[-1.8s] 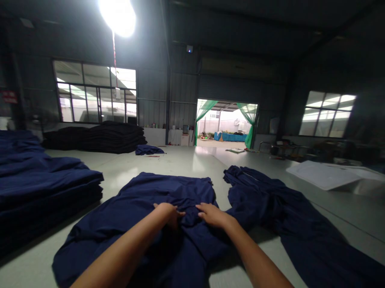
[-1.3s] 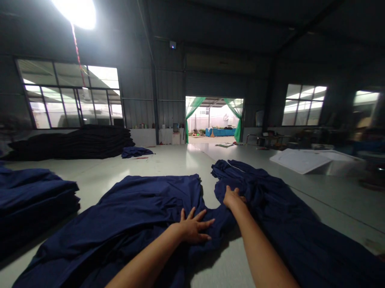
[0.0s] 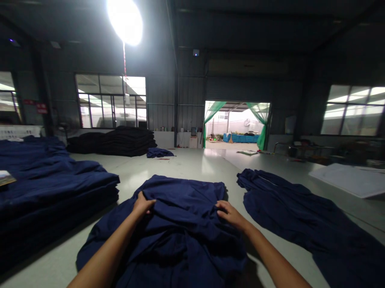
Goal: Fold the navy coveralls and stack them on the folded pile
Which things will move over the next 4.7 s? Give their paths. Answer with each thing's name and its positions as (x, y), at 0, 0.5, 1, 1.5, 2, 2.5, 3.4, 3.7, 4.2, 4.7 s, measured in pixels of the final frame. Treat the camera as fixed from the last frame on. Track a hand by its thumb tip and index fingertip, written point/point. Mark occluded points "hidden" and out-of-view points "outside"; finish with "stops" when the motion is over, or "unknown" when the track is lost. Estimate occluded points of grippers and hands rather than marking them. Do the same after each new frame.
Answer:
navy coveralls with hang tag: (177, 228) (179, 225) (180, 228) (178, 224) (174, 235) (167, 239) (172, 235) (174, 232) (167, 225) (166, 229)
right hand: (216, 212)/(214, 210) (222, 211)/(219, 205) (220, 214)/(218, 206) (210, 225)/(208, 212) (203, 228)/(201, 212) (196, 226)/(193, 220) (236, 255)/(224, 249) (224, 209)/(223, 205) (223, 201)/(223, 204) (227, 215)/(226, 218)

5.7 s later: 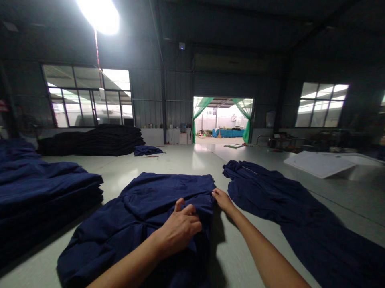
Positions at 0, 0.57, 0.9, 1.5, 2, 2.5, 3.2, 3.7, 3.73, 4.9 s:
navy coveralls with hang tag: (153, 222) (157, 223) (158, 223) (172, 227) (169, 223) (167, 229) (170, 229) (167, 228) (168, 228) (173, 211)
left hand: (196, 229)/(195, 234) (202, 258)/(209, 262) (208, 240)/(220, 242) (153, 203)/(156, 197) (129, 191)/(133, 187) (161, 201)/(164, 196) (181, 209)/(180, 192) (155, 218)/(153, 200) (155, 218)/(153, 200) (155, 224)/(160, 208)
right hand: (212, 192)/(210, 195) (214, 193)/(213, 194) (215, 194)/(215, 193) (205, 200)/(204, 202) unknown

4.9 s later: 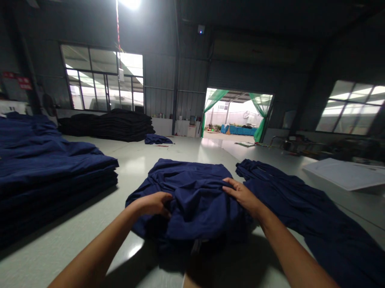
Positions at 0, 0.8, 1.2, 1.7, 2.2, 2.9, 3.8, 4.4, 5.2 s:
navy coveralls with hang tag: (189, 204) (190, 199) stops
left hand: (170, 215)/(175, 199) (162, 203)/(171, 190) (164, 191)/(172, 189) (171, 218)/(184, 210) (186, 206)/(185, 210) (176, 223)/(187, 213) (194, 228)/(198, 200) (181, 240)/(187, 220) (191, 235)/(189, 237)
right hand: (222, 186)/(218, 183) (234, 198)/(229, 192) (244, 201)/(235, 190) (227, 225)/(213, 212) (198, 217)/(198, 211) (210, 218)/(199, 211) (209, 217)/(212, 198) (215, 239)/(209, 222) (205, 235)/(203, 234)

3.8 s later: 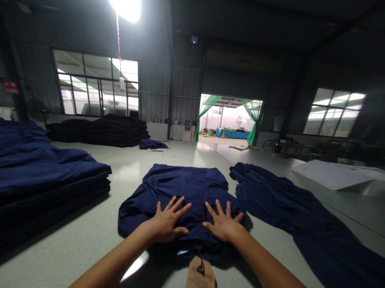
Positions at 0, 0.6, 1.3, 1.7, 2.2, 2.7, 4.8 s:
navy coveralls with hang tag: (185, 204) (186, 204) (184, 204) (184, 204) (185, 206) (185, 206) (168, 229)
left hand: (187, 233)/(191, 205) (174, 247)/(180, 225) (185, 241)/(183, 243) (185, 240)/(186, 244) (179, 285)/(181, 282) (178, 220)/(180, 217) unknown
right hand: (203, 221)/(206, 203) (208, 243)/(203, 226) (199, 239)/(197, 239) (204, 240)/(200, 235) (207, 244)/(202, 236) (204, 232)/(212, 227) (216, 189)/(215, 194)

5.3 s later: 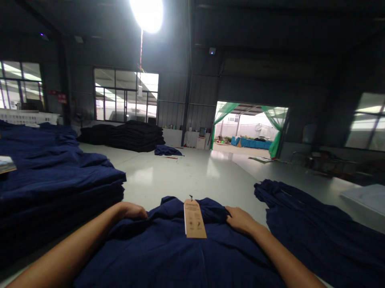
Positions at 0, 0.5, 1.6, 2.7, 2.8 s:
navy coveralls with hang tag: (183, 250) (185, 263) (186, 262) (185, 265) (185, 267)
left hand: (146, 222)/(144, 230) (152, 216)/(153, 212) (175, 227)/(185, 205) (185, 218)/(188, 208) (185, 215)/(188, 213)
right hand: (227, 216)/(223, 216) (232, 218)/(228, 212) (211, 214)/(206, 208) (208, 208)/(200, 199) (206, 207)/(199, 200)

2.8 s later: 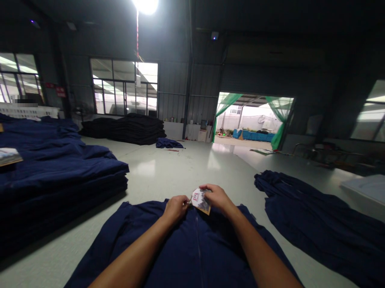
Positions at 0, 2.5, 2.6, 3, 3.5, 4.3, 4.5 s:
navy coveralls with hang tag: (186, 248) (27, 156) (18, 155) outside outside hidden hidden
navy coveralls: (325, 224) hidden hidden hidden hidden outside (371, 272)
right hand: (207, 196)/(199, 189) (123, 123)/(134, 119) (109, 122)/(120, 120) (58, 148)/(78, 148) (67, 163)/(75, 163) (287, 218)/(285, 205) (312, 235)/(309, 224)

